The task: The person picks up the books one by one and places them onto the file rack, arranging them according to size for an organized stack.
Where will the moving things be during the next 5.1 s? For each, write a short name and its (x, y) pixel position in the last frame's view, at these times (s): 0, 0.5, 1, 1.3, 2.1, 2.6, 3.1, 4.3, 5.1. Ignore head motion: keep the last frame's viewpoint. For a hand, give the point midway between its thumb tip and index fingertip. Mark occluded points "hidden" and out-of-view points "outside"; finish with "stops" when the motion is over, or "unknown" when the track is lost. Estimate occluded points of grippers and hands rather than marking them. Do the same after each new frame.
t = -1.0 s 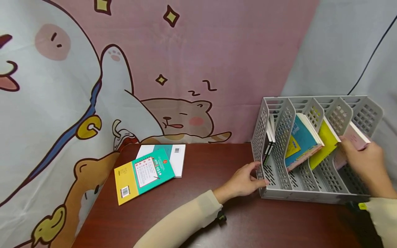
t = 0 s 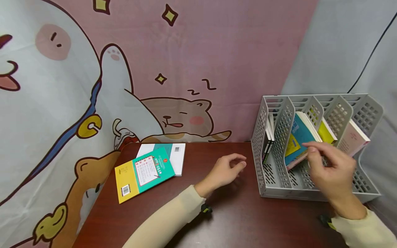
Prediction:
teal and yellow book: (145, 174) (145, 174) (145, 174) (145, 174) (144, 175) (145, 174) (148, 170) (223, 166) (223, 175)
left hand: (249, 162) (217, 157) (175, 161) (154, 166) (116, 176) (119, 180) (123, 167) (200, 155) (201, 156)
right hand: (313, 146) (240, 169) (206, 172) (190, 168) (168, 166) (171, 167) (176, 167) (251, 154) (245, 154)

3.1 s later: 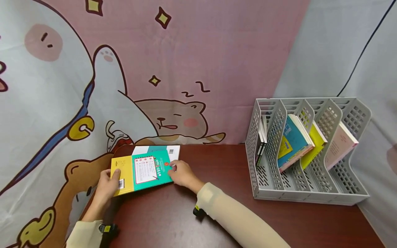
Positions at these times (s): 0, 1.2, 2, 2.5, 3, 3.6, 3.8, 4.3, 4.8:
teal and yellow book: (141, 172) (217, 168) (216, 177) (213, 187) (212, 181) (219, 167) (220, 165) (231, 162) (256, 156)
left hand: (115, 170) (194, 157) (195, 158) (211, 172) (208, 165) (212, 155) (213, 155) (221, 160) (232, 172)
right hand: (170, 169) (245, 156) (238, 155) (225, 156) (234, 144) (233, 142) (233, 143) (241, 144) (267, 142)

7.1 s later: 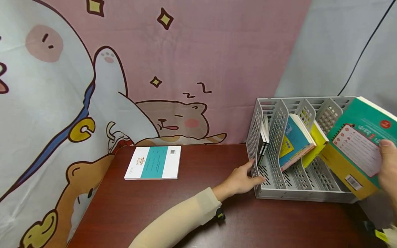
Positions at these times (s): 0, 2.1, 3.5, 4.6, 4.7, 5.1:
left hand: (262, 168) (262, 169) (214, 164) (137, 154) (134, 155) (133, 158)

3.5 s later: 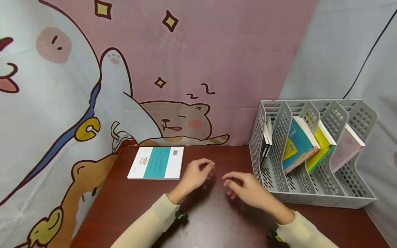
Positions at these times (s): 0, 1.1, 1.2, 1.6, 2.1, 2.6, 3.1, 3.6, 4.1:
white book with teal band: (156, 163) (156, 163) (156, 163) (157, 163) (159, 162) (165, 160) (182, 158) (208, 159) (214, 164)
left hand: (217, 165) (140, 153) (137, 154) (136, 158) (139, 160) (145, 153) (161, 145) (184, 147) (191, 151)
right hand: (226, 182) (188, 166) (187, 165) (181, 164) (183, 163) (191, 162) (209, 154) (231, 149) (238, 155)

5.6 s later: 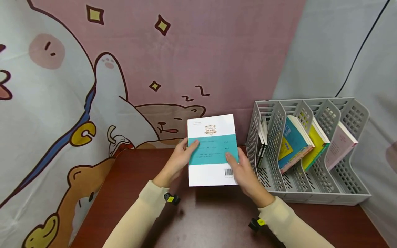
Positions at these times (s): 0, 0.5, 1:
left hand: (199, 140) (203, 145) (205, 151)
right hand: (229, 151) (228, 150) (234, 142)

